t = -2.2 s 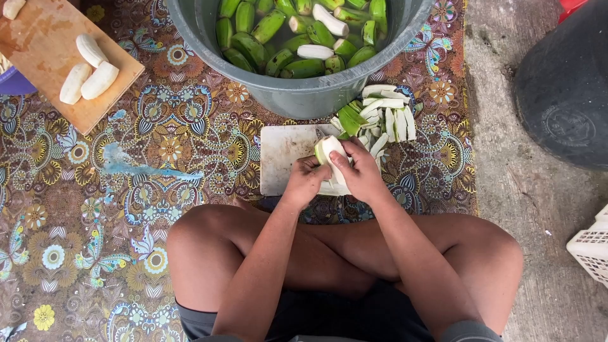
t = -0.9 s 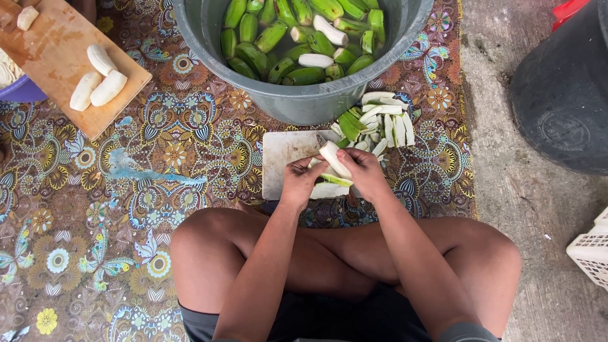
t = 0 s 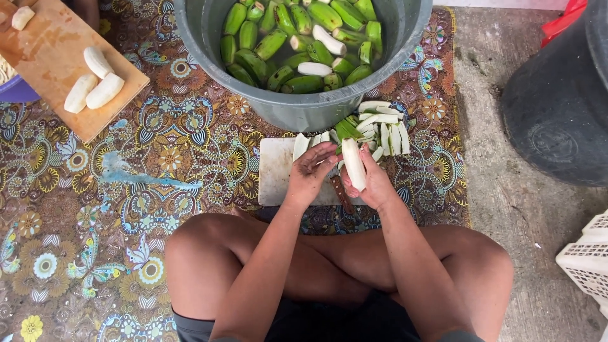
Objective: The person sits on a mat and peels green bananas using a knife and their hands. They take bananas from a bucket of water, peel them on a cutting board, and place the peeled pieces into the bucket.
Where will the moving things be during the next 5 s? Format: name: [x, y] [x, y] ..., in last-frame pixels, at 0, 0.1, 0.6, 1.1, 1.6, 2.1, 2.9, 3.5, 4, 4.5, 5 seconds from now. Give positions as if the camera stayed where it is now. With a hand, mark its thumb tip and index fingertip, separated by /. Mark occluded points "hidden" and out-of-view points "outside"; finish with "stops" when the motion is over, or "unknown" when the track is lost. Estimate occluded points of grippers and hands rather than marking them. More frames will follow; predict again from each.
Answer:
peeled white banana: [353, 164] [350, 167] [347, 149] [305, 44] [303, 52] [287, 56] stops
green banana: hidden hidden hidden hidden hidden hidden [329, 10] [271, 55] [283, 159] [280, 156] [274, 157]
wooden-handled knife: [336, 183] [336, 183] [336, 183] [336, 183] [336, 183] [336, 183] [336, 183] [336, 183] [339, 176] [362, 167] [330, 173]
left hand: [338, 158]/[333, 142] [337, 157]/[334, 142] [320, 153]/[316, 140] [289, 43]/[288, 30] [293, 66]/[295, 73] [298, 68]/[293, 64] [333, 23]/outside [306, 64]/[267, 36] [284, 150]/[269, 141] [271, 143]/[274, 140] [261, 142]/[274, 135]
right hand: [366, 145]/[338, 162] [358, 149]/[336, 165] [360, 159]/[363, 138] [312, 40]/[313, 34] [335, 66]/[341, 65] [330, 78]/[338, 71] outside [348, 134]/[343, 146] [342, 192]/[350, 177] [377, 182]/[379, 185] [331, 184]/[336, 187]

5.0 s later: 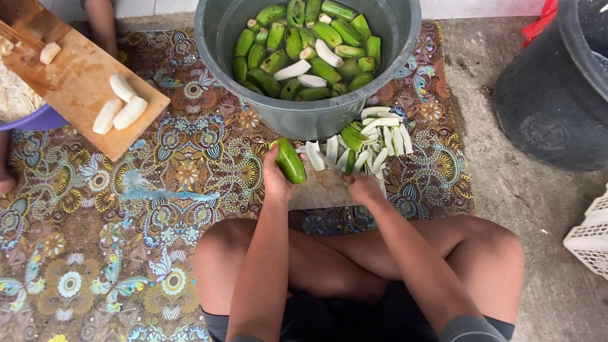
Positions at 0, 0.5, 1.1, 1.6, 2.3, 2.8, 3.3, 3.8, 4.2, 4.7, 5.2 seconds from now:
green banana: [289, 161] [292, 156] [292, 160] [300, 158] [327, 172] [360, 162] [363, 160] [367, 153] [374, 133] [332, 155] [318, 174]
wooden-handled knife: [340, 174] [340, 174] [365, 161] [432, 141] [398, 149] [400, 147] [407, 144] [415, 130] [450, 125] [414, 141] [353, 176]
banana peel strips: [324, 154] [330, 151] [352, 143] [356, 154] stops
left hand: [277, 146]/[287, 140] [288, 147]/[282, 140] [294, 152]/[288, 144] [297, 148]/[294, 136] [337, 168]/[327, 149] [358, 173]/[361, 152] [367, 173]/[367, 154] [372, 166]/[367, 146] [386, 149]/[375, 128] [335, 159]/[328, 139] [318, 172]/[311, 156]
right hand: [342, 183]/[347, 187] [352, 188]/[352, 189] [377, 176]/[377, 180] [454, 145]/[465, 150] [412, 163]/[413, 160] [416, 167]/[414, 155] [425, 164]/[422, 150] [428, 155]/[432, 146] [449, 148]/[460, 133] [429, 156]/[424, 160] [364, 191]/[358, 195]

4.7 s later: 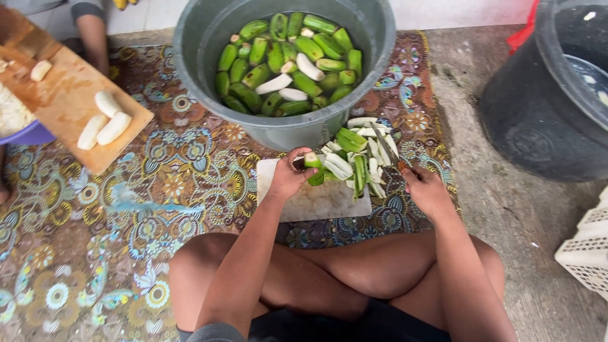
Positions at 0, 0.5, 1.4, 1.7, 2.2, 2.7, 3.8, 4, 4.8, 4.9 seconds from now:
green banana: [313, 168] [301, 186] stops
wooden-handled knife: [392, 155] [333, 189] [322, 199] [321, 199] [322, 200] [324, 201] [325, 207] [324, 207] [333, 202] [329, 194]
left hand: [317, 172]/[310, 152] [301, 184]/[294, 168] [293, 184]/[293, 168] [294, 185]/[293, 168] [296, 183]/[294, 168] [296, 184]/[293, 169] [292, 183]/[288, 168] stops
right hand: [407, 171]/[404, 173] [343, 205]/[339, 209] [337, 217]/[334, 213] [337, 217]/[334, 213] [336, 216]/[335, 212] [339, 217]/[336, 214] [346, 222]/[343, 236] [345, 223]/[344, 236] [351, 219]/[349, 232] [344, 212]/[341, 214]

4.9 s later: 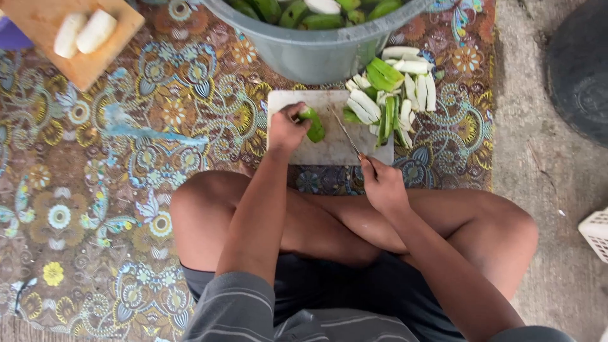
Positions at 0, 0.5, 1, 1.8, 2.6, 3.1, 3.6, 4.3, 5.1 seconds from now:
green banana: [313, 124] [314, 127] [314, 127] [314, 127] [315, 128] [314, 127] [315, 129] [354, 124] [355, 157]
wooden-handled knife: [351, 140] [339, 145] [340, 146] [344, 159] [339, 147] [343, 154] [341, 160] [343, 119] [343, 119]
left hand: [307, 124]/[303, 105] [308, 123]/[305, 105] [310, 124]/[306, 106] [308, 123]/[304, 105] [310, 125]/[309, 106] [308, 125]/[307, 106] [308, 126]/[306, 107] [339, 139]/[343, 116] [364, 135]/[364, 132]
right hand: [366, 162]/[360, 163] [358, 164]/[353, 158] [359, 166]/[354, 163] [363, 175]/[360, 188] [356, 166]/[352, 161] [363, 172]/[358, 171] [364, 177]/[360, 193] [348, 136]/[374, 101] [370, 145]/[370, 120]

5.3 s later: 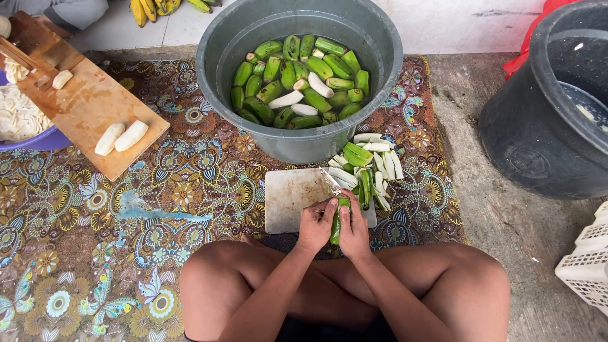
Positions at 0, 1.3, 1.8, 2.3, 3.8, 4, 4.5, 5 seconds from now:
green banana: [339, 219] [331, 171] [362, 158] [338, 164] [329, 195] stops
left hand: [337, 200]/[339, 201] [324, 154]/[336, 173] [359, 136]/[362, 159] [329, 147]/[336, 164] [319, 194]/[323, 194] [326, 197]/[325, 189] [317, 197]/[326, 211] [324, 195]/[327, 193]

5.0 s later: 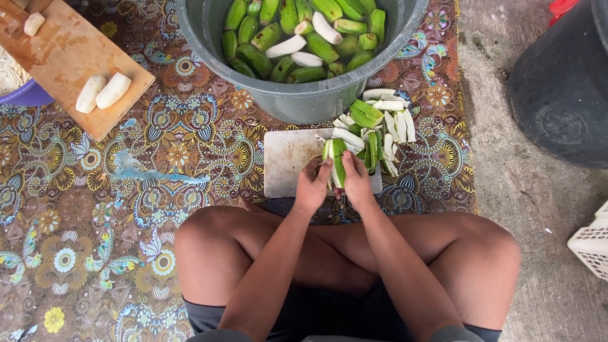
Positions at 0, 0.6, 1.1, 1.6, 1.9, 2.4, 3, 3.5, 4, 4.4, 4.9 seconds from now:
green banana: [335, 161] [336, 174] [335, 170] [341, 179] [336, 181] [352, 151] [347, 155] [342, 156] [350, 156] [335, 169] [333, 175]
left hand: [330, 160]/[333, 157] [323, 170]/[325, 150] [321, 163]/[326, 147] [322, 174]/[326, 161] [313, 163]/[323, 157] [356, 172]/[353, 158] [346, 179]/[341, 161] [335, 177]/[334, 181] [333, 170]/[328, 152] [330, 170]/[326, 149] [327, 175]/[330, 152]
right hand: [349, 153]/[337, 157] [342, 167]/[339, 161] [332, 174]/[337, 163] [341, 176]/[341, 169] [337, 176]/[331, 174] [357, 153]/[353, 149] [352, 152]/[346, 155] [344, 154]/[343, 156] [356, 148]/[348, 156] [340, 161]/[335, 153] [339, 165]/[332, 156]

